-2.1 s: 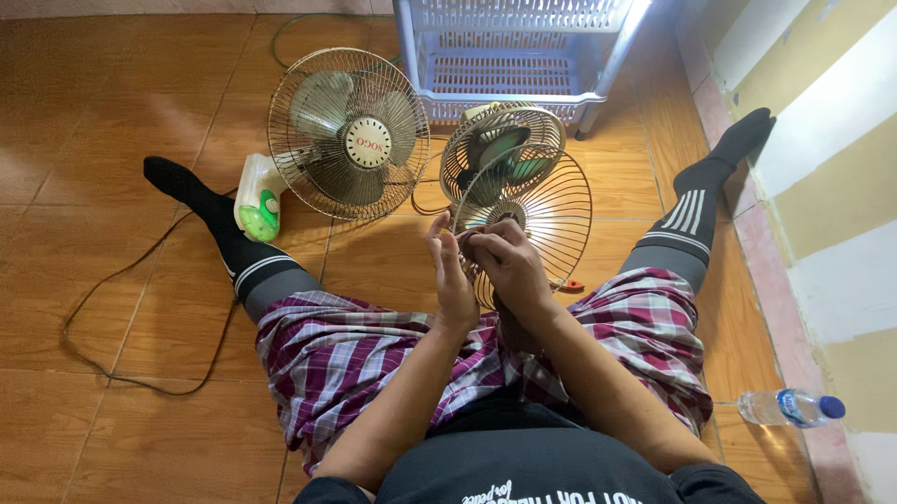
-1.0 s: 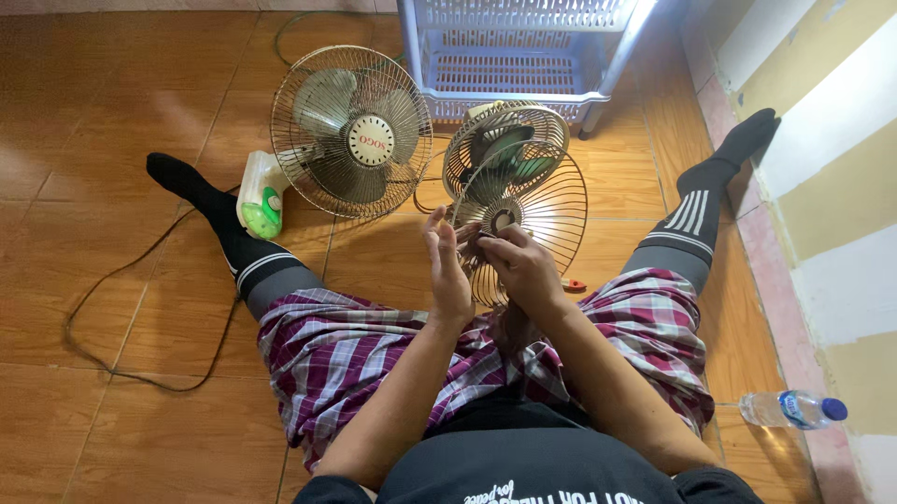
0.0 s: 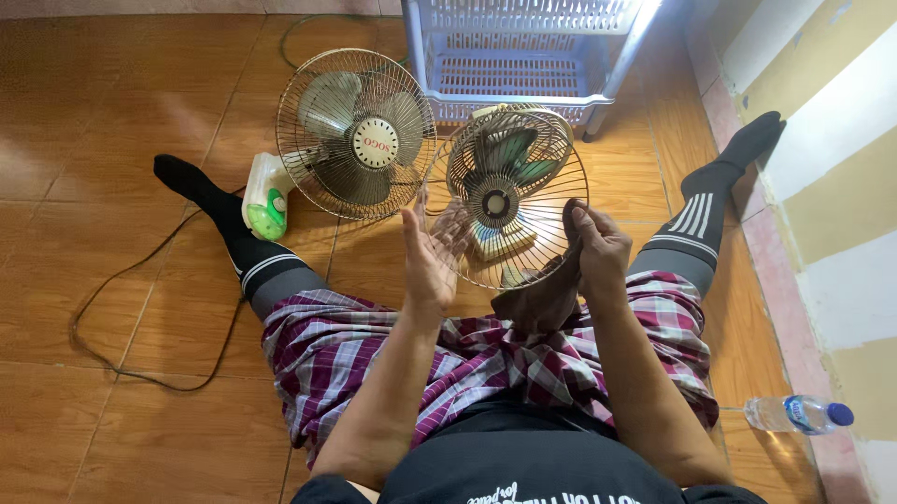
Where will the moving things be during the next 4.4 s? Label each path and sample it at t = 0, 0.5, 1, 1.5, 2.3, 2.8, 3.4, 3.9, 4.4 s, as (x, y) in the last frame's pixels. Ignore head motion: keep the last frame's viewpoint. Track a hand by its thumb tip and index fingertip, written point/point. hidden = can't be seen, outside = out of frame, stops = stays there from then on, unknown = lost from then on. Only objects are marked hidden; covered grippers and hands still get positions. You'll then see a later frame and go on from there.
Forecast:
round wire fan grille: (500, 200) (490, 195) (527, 216) (529, 223) (526, 221) (513, 211) (521, 221) (513, 215) (523, 216)
dark brown cloth: (552, 287) (555, 284) (536, 297) (521, 314) (527, 293) (525, 309) (538, 302) (521, 314) (492, 327)
left hand: (400, 214)/(420, 193) (412, 231)/(433, 199) (441, 238)/(469, 216) (458, 252)/(473, 234) (456, 249)/(469, 226) (439, 242)/(454, 222) (449, 246)/(465, 227) (429, 242)/(455, 221) (416, 258)/(445, 214)
right hand: (579, 213)/(573, 203) (599, 211)/(585, 208) (509, 244)/(513, 216) (491, 236)/(495, 224) (507, 223)/(516, 201) (509, 243)/(507, 226) (529, 214)/(531, 196) (497, 251)/(495, 234) (461, 262)/(455, 246)

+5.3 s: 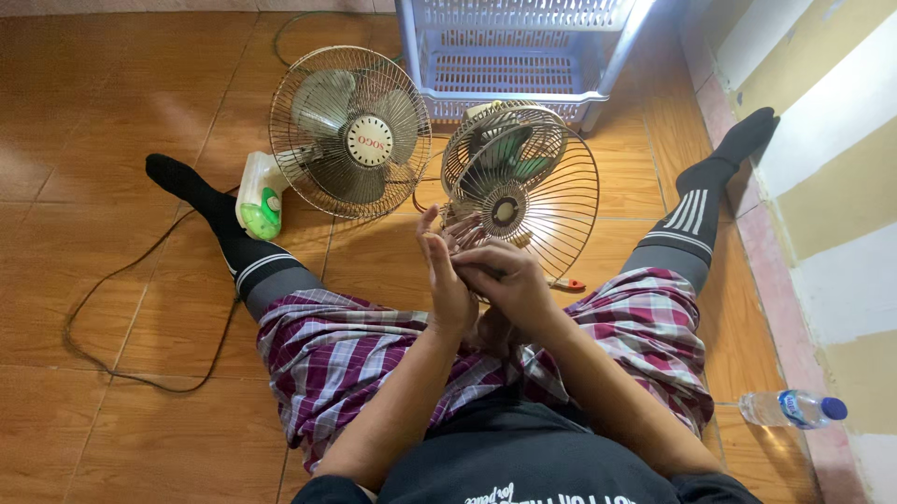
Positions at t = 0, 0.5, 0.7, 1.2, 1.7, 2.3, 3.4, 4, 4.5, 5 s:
round wire fan grille: (513, 210) (510, 218) (498, 213) (501, 222) (507, 192) (506, 216) (529, 240) (540, 232) (528, 236) (530, 234)
dark brown cloth: (492, 323) (505, 317) (538, 292) (562, 286) (547, 280) (556, 270) (532, 311) (520, 286) (525, 312) (519, 307)
left hand: (422, 239)/(436, 209) (429, 236)/(439, 208) (418, 227)/(418, 201) (402, 209)/(416, 189) (439, 256)/(443, 206) (432, 227)/(453, 202) (466, 246)/(478, 214) (460, 240)/(479, 214) stops
right hand: (464, 274)/(458, 260) (482, 247)/(478, 233) (556, 207)/(554, 188) (574, 210)/(567, 199) (574, 212)/(569, 202) (560, 209)/(570, 187) (496, 219)/(499, 206) (490, 198)/(494, 185) (496, 220)/(496, 209) (479, 212)/(482, 197)

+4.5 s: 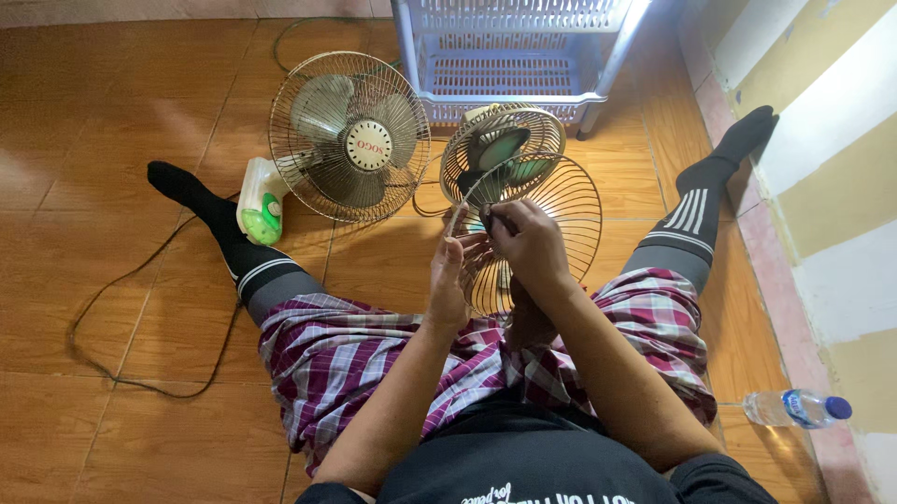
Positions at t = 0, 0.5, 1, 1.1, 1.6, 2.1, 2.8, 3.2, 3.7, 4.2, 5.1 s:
dark brown cloth: (524, 311) (518, 306) (529, 290) (524, 288) (516, 313) (513, 301) (523, 301) (513, 316) (508, 305) (527, 304) (520, 320)
left hand: (452, 238)/(471, 214) (455, 242)/(472, 216) (452, 238)/(469, 212) (451, 239)/(472, 213) (446, 241)/(469, 214) (450, 241)/(473, 225) (441, 238)/(466, 226) (445, 244)/(465, 227) (441, 240)/(459, 218) (439, 238)/(456, 212) (436, 237)/(445, 210)
right hand: (494, 220)/(494, 209) (477, 211)/(479, 197) (502, 216)/(499, 202) (492, 215)/(489, 204) (485, 231)/(484, 215) (482, 228)/(481, 213) (497, 227)/(494, 211) (477, 239)/(474, 221) (475, 245)/(473, 227) (501, 229)/(501, 214) (485, 243)/(481, 227)

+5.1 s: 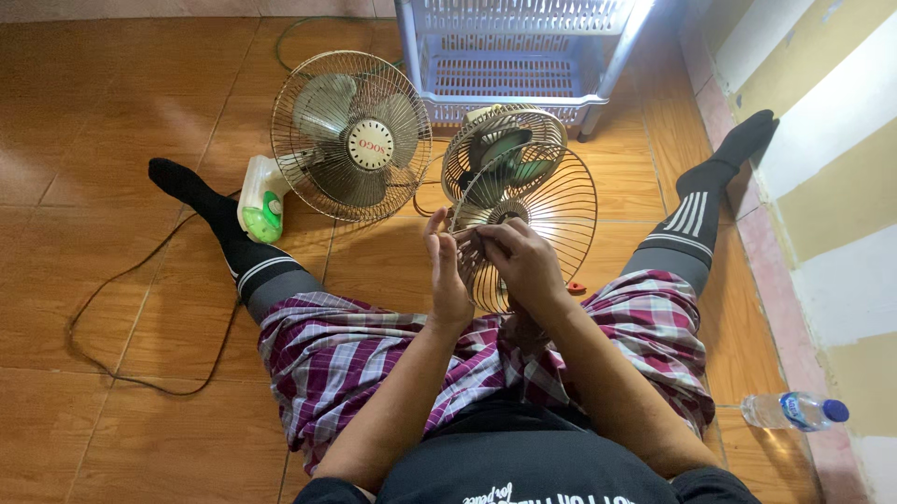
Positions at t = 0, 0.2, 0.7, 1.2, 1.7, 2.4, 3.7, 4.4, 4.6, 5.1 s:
round wire fan grille: (519, 223) (504, 221) (509, 211) (499, 210) (515, 239) (526, 245) (524, 243) (532, 242) (525, 239) (517, 238)
dark brown cloth: (520, 321) (546, 288) (568, 287) (569, 291) (554, 277) (530, 312) (531, 323) (517, 308) (562, 287) (562, 290)
left hand: (436, 236)/(446, 209) (422, 226)/(423, 199) (397, 218)/(421, 187) (432, 233)/(443, 205) (442, 226)/(461, 212) (454, 228)/(480, 222) (450, 231)/(479, 223) (452, 232)/(474, 224) (448, 230)/(474, 221) (441, 232)/(452, 211)
right hand: (486, 243)/(482, 227) (556, 205)/(564, 180) (577, 207)/(579, 208) (571, 215)/(579, 206) (538, 204)/(548, 187) (488, 213)/(492, 205) (483, 228)/(484, 218) (479, 226)/(478, 215) (476, 234)/(478, 223) (484, 235)/(486, 227)

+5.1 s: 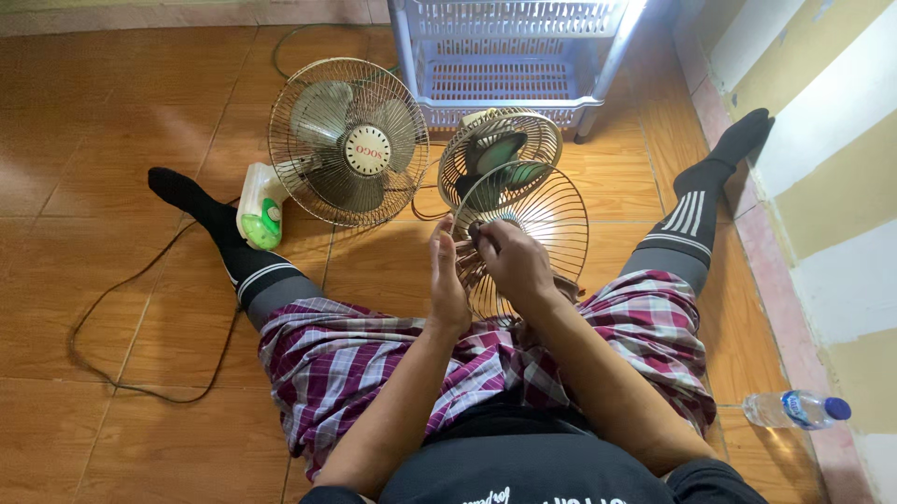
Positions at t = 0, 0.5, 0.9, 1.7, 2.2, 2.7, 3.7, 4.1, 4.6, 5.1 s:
round wire fan grille: (514, 239) (519, 237) (513, 231) (487, 225) (488, 200) (498, 229) (516, 245) (522, 244) stops
dark brown cloth: (561, 290) (546, 298) (519, 321) (550, 294) (537, 294) (556, 275) (539, 312) (540, 280) (527, 305) (533, 295)
left hand: (438, 234)/(450, 213) (436, 234)/(447, 210) (441, 237)/(440, 209) (375, 208)/(412, 189) (418, 239)/(425, 202) (427, 225)/(444, 200) (453, 234)/(465, 216) (455, 231)/(468, 213) (461, 237)/(481, 220) (456, 238)/(475, 225)
right hand: (482, 236)/(483, 229) (461, 244)/(456, 234) (478, 246)/(476, 237) (565, 213)/(558, 205) (566, 218)/(558, 208) (545, 205)/(556, 180) (491, 222)/(491, 212) (517, 210)/(516, 198) (485, 211)/(491, 206) (503, 224)/(506, 210)

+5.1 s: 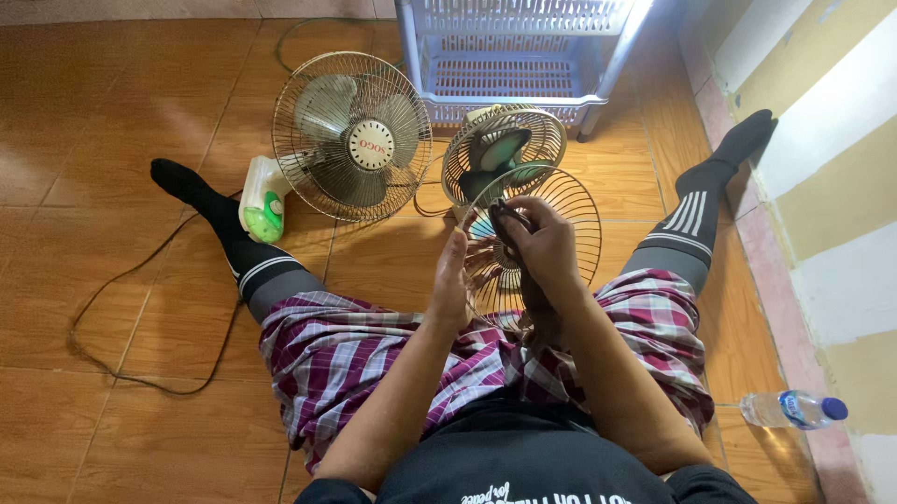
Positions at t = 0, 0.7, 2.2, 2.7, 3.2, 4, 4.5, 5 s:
round wire fan grille: (526, 246) (530, 242) (537, 238) (525, 231) (527, 225) (518, 225) stops
dark brown cloth: (533, 293) (529, 312) (518, 297) (517, 308) (506, 297) (525, 294) (518, 284) (546, 302)
left hand: (456, 234)/(475, 221) (454, 231)/(484, 225) (454, 231)/(482, 229) (443, 230)/(446, 198) (431, 234)/(443, 199) (444, 232)/(443, 201) stops
right hand: (504, 221)/(507, 207) (484, 227)/(486, 218) (483, 231)/(480, 218) (488, 237)/(488, 228) (473, 245)/(470, 232) (503, 226)/(499, 214) (503, 237)/(499, 224) (461, 265)/(458, 256)

